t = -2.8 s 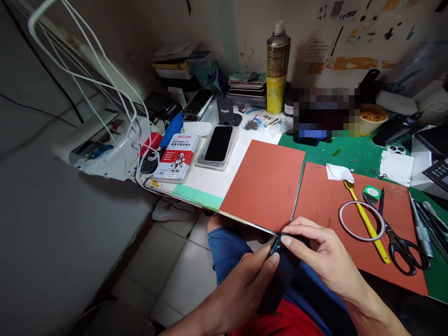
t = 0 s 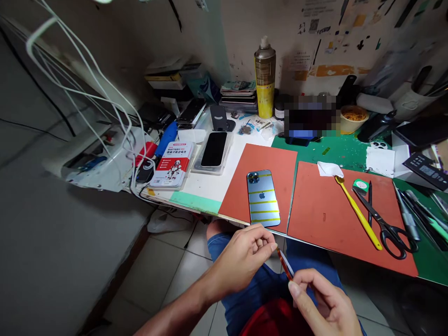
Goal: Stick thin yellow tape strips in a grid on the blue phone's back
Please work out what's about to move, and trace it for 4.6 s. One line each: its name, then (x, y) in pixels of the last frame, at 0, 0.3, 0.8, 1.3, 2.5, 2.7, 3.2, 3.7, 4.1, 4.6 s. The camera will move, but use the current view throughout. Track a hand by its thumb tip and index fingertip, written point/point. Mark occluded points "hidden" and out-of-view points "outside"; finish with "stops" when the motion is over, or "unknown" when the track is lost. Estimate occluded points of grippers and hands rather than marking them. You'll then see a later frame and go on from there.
blue phone: (262, 198) (262, 198) (262, 198) (262, 198) (266, 188) (263, 181) (265, 179) (263, 177) (263, 175) (260, 173)
thin yellow tape roll: hidden (281, 254) (279, 247) (278, 244) (284, 231) (280, 205) (282, 200) (278, 196) (276, 197) (270, 195)
left hand: (277, 242)/(273, 252) (273, 220)/(271, 233) (272, 214)/(270, 225) (266, 211)/(275, 209) (260, 210)/(279, 196) (259, 189)/(280, 177) (263, 202)/(274, 177) (270, 191)/(277, 171) (269, 187)/(278, 171) (263, 176)/(270, 161)

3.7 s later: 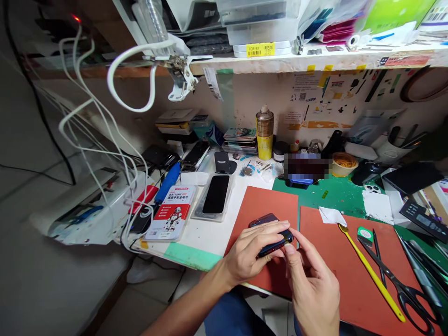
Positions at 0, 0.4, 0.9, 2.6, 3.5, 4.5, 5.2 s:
blue phone: (272, 235) (271, 233) (268, 230) (271, 229) (255, 214) (256, 238) (261, 247)
thin yellow tape roll: (288, 257) (286, 256) (279, 253) hidden (281, 239) (311, 290) (320, 291)
left hand: (282, 257)/(289, 239) (281, 253)/(289, 239) (274, 240)/(281, 227) (278, 241)/(292, 227) (259, 207)/(268, 197) (236, 208)/(252, 201) (250, 218)/(257, 210)

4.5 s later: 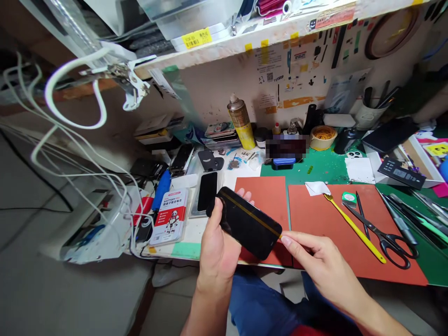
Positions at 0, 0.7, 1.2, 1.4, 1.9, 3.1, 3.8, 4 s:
blue phone: (249, 223) (256, 230) (270, 227) (269, 233) (268, 237) (262, 229) stops
thin yellow tape roll: (293, 254) (298, 252) (294, 244) (292, 247) (293, 244) (320, 260) (311, 256) (312, 257)
left hand: (221, 199)/(235, 191) (237, 206)/(243, 198) unknown
right hand: (284, 239)/(274, 253) (289, 236)/(281, 257) (290, 228)/(280, 247) (287, 229)/(282, 249) (284, 233)/(279, 253) (316, 256)/(306, 248) (309, 248)/(292, 245) (309, 248)/(292, 245)

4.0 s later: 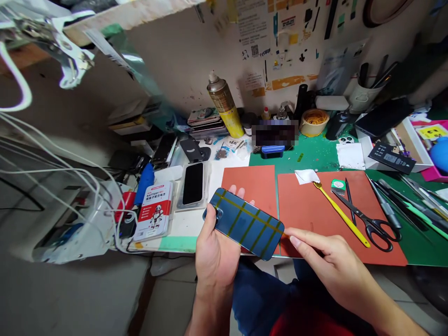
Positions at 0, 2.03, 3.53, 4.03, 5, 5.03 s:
blue phone: (245, 224) hidden (242, 210) (239, 209) (270, 205) (273, 206)
thin yellow tape roll: (295, 247) (279, 237) (288, 246) (286, 243) (284, 231) (283, 233)
right hand: (292, 239)/(276, 237) (273, 213)/(280, 241) (282, 237)/(265, 237) (277, 231)/(267, 246) (282, 225)/(275, 242) (280, 225)/(273, 242)

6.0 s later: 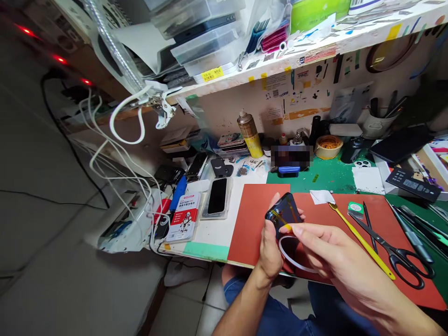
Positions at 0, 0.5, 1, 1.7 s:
blue phone: (284, 221) (279, 225) (272, 225) (263, 221)
thin yellow tape roll: (299, 254) (312, 268) (314, 267) (305, 265)
right hand: (290, 228)/(281, 249) (302, 253)/(288, 256) (301, 253)/(293, 256) (295, 249)/(292, 273)

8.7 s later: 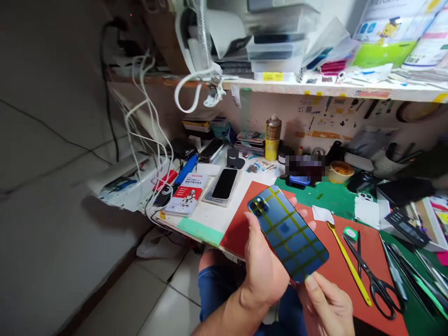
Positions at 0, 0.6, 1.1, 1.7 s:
thin yellow tape roll: (307, 294) (302, 284) (297, 267) (298, 270)
left hand: (248, 209)/(284, 198) (258, 207)/(284, 202) unknown
right hand: (306, 279)/(306, 307) (304, 270)/(301, 297) (307, 256)/(313, 288) (304, 256)/(282, 260)

